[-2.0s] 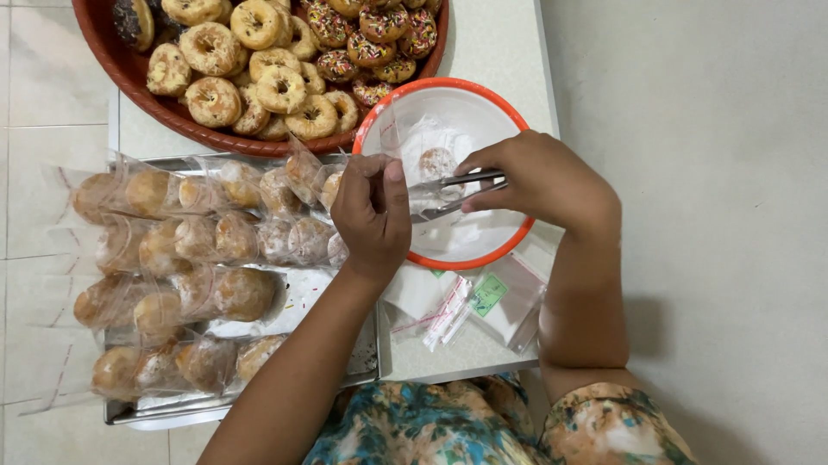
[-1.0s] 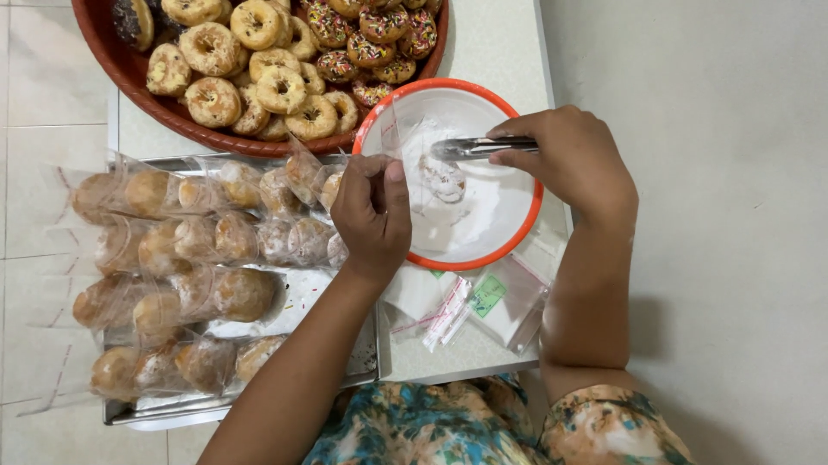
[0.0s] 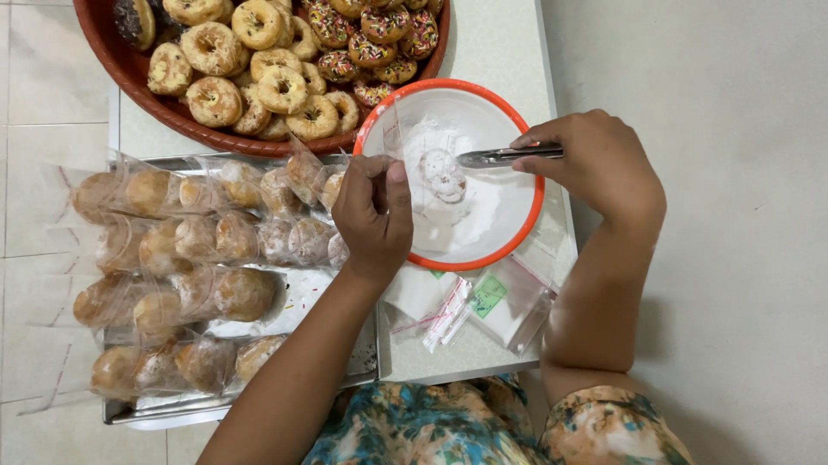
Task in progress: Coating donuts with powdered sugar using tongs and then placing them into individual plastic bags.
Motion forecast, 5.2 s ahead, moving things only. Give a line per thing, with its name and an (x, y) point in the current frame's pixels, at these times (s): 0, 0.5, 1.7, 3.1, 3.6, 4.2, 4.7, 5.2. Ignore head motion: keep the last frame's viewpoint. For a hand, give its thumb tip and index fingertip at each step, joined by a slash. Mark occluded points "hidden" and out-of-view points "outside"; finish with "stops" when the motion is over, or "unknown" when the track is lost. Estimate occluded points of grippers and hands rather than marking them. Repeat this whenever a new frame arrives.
metal tongs: (508, 156) (507, 159) (483, 160) (483, 178) (477, 161) (473, 206) (507, 145) (469, 211)
powdered sugar donut: (442, 177) (442, 177) (442, 178) (437, 181) (431, 164) (426, 218) (433, 157) (432, 163)
right hand: (523, 163)/(516, 147) (522, 166)/(515, 149) (500, 167)/(489, 145) (490, 189)/(487, 169) (489, 174)/(485, 151) (487, 210)/(474, 191) (516, 167)/(517, 139) (483, 215)/(472, 199)

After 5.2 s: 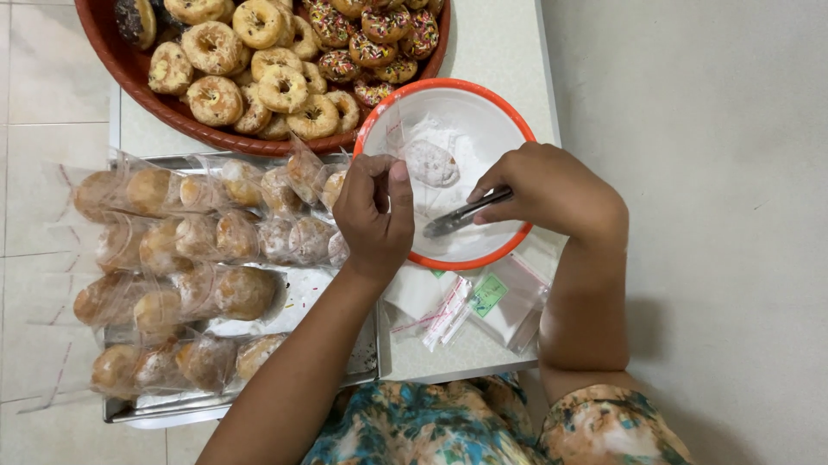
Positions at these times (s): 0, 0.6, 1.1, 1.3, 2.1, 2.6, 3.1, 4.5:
metal tongs: (468, 211) (498, 154) (495, 155) (493, 151) (481, 155) (480, 161) stops
right hand: (482, 215)/(471, 198) (509, 163)/(509, 144) (507, 162)/(505, 143) (504, 160)/(502, 141) (489, 171)/(491, 143) (491, 171)/(495, 155) (478, 173)/(487, 154) (486, 171)/(484, 154)

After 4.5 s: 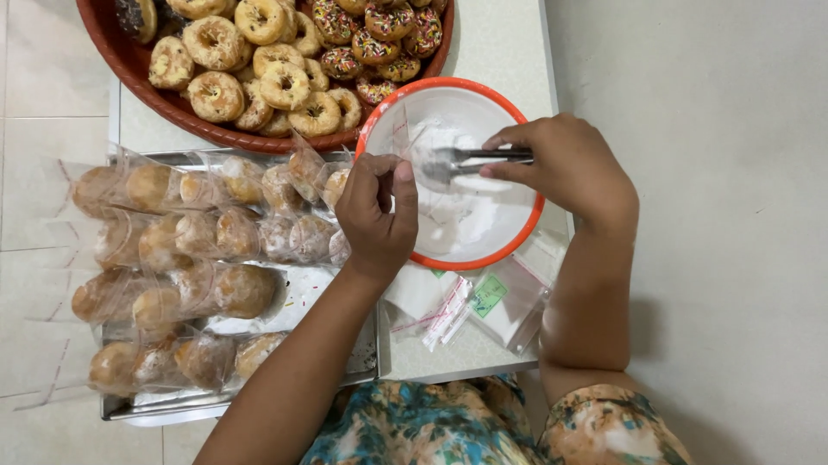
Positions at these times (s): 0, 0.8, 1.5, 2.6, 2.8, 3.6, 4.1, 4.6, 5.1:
metal tongs: (477, 161) (490, 162) (489, 165) (462, 172) (463, 171) (504, 155) (583, 155) (612, 165) (608, 174)
powdered sugar donut: (433, 168) (432, 164) (431, 166) (425, 181) (425, 178) (442, 152) (488, 139) (514, 148) (510, 166)
small clear plastic bag: (402, 152) (405, 151) (405, 153) (405, 152) (406, 152) (413, 149) (433, 153) (441, 166) (445, 178)
left hand: (400, 167)/(404, 177) (402, 166)/(404, 177) (402, 167)/(405, 176) (401, 165)/(405, 176) (403, 166)/(404, 176) (408, 160)/(408, 169) (411, 156)/(420, 137) (422, 162)/(428, 143) (435, 166)/(437, 160)
right hand: (490, 171)/(488, 154) (495, 181)/(500, 146) (499, 171)/(506, 158) (471, 183)/(474, 161) (473, 180)/(473, 160) (513, 166)/(514, 146) (591, 172)/(595, 145) (627, 181)/(627, 151) (623, 190)/(618, 156)

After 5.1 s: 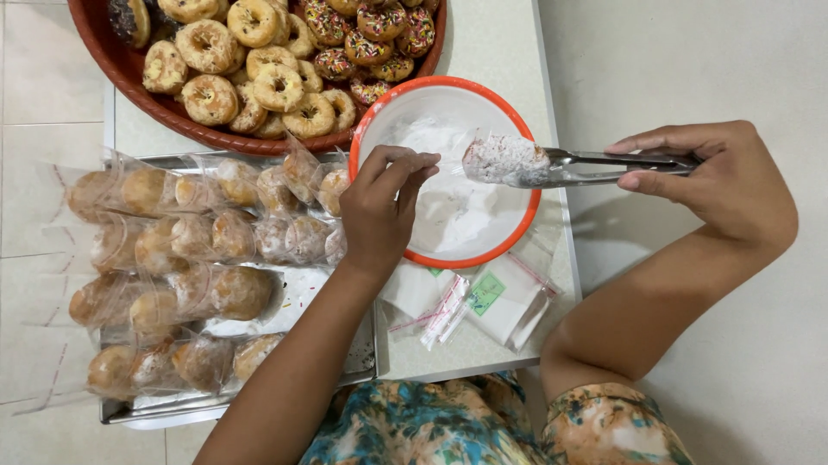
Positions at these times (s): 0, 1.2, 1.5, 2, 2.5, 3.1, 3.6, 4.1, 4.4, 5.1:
metal tongs: (603, 168) (586, 175) (596, 170) (583, 169) (609, 163) (608, 148) (583, 155) (573, 171) stops
powdered sugar donut: (503, 160) (492, 175) (502, 161) (492, 163) (512, 149) (512, 127) (484, 145) (477, 170) stops
small clear plastic bag: (440, 174) (450, 179) (450, 179) (451, 174) (449, 179) (443, 164) (439, 164) (451, 169) (453, 172) (458, 169)
right hand: (618, 183)/(613, 149) (606, 188)/(597, 160) (613, 184)/(606, 155) (605, 179)/(595, 154) (624, 173)/(615, 148) (627, 161)/(625, 134) (600, 173)/(599, 135) (591, 186)/(583, 153) (590, 189)/(578, 160) (588, 186)/(577, 156)

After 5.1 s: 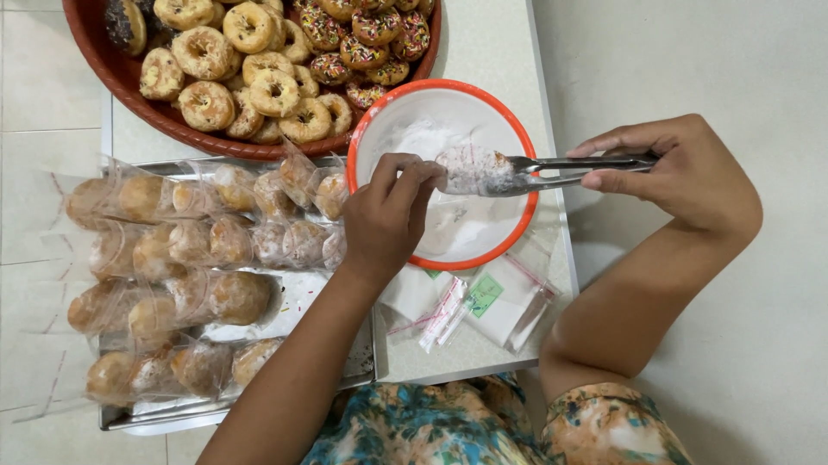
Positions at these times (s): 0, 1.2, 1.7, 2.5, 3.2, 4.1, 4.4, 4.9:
metal tongs: (565, 172) (556, 195) (547, 196) (546, 189) (586, 184) (508, 171) (499, 175) (499, 175)
powdered sugar donut: (474, 171) (472, 198) (469, 203) (461, 189) (459, 186) (449, 157) (442, 150) (461, 185)
small clear plastic bag: (454, 172) (459, 198) (458, 201) (453, 189) (455, 187) (447, 159) (443, 154) (461, 178)
left hand: (437, 173)/(434, 171) (450, 190)/(463, 163) (452, 194)/(457, 187) (464, 198)/(453, 155) (458, 203)/(439, 175) (453, 180)/(425, 170) (448, 174)/(417, 165) (435, 162)/(427, 163)
right hand: (583, 187)/(573, 157) (570, 214)/(559, 179) (565, 216)/(555, 181) (561, 206)/(553, 175) (601, 203)/(597, 170) (518, 159)/(521, 128) (475, 160)/(479, 139) (481, 153)/(490, 151)

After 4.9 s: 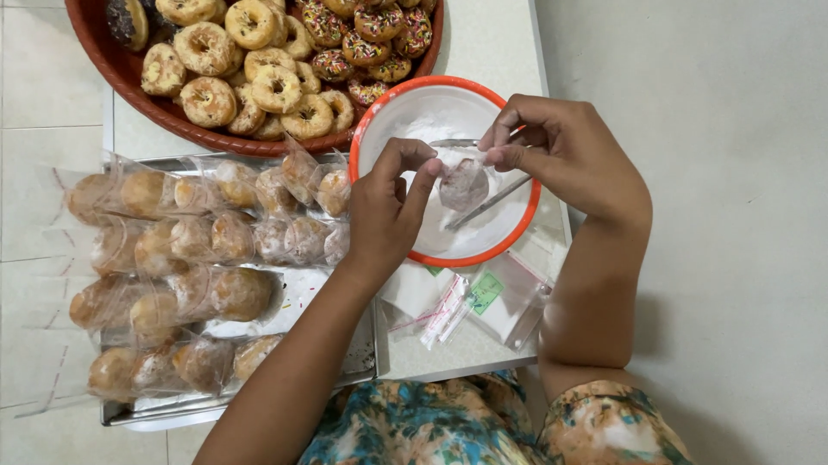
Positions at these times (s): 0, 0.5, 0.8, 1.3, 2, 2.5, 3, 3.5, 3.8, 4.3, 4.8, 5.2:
powdered sugar donut: (463, 185) (461, 180) (458, 186) (459, 182) (453, 191) (457, 187) (454, 174) (453, 174) (455, 175) (463, 187) (460, 182) (448, 168)
small clear plastic bag: (463, 177) (465, 174) (462, 178) (463, 172) (460, 179) (465, 177) (461, 165) (457, 166) (456, 170) (469, 179) (467, 174) (449, 163)
left hand: (437, 161)/(429, 162) (443, 166)/(436, 172) (438, 163)/(432, 171) (473, 195)/(437, 190) (472, 199)/(442, 190) (473, 198)/(434, 194) (458, 182)/(435, 191) (452, 178)/(424, 198) (457, 183)/(440, 193) (469, 194)/(449, 186) (464, 189)/(440, 190) (432, 166)/(435, 156)
right hand: (483, 153)/(492, 151) (502, 164)/(509, 161) (496, 160)/(504, 161) (506, 135)/(517, 148) (444, 174)/(458, 159) (493, 106)/(487, 92) (511, 113)/(497, 94) (518, 99)/(502, 90) (497, 96)/(504, 81) (485, 100)/(511, 67) (525, 66)/(523, 54) (480, 136)/(485, 137)

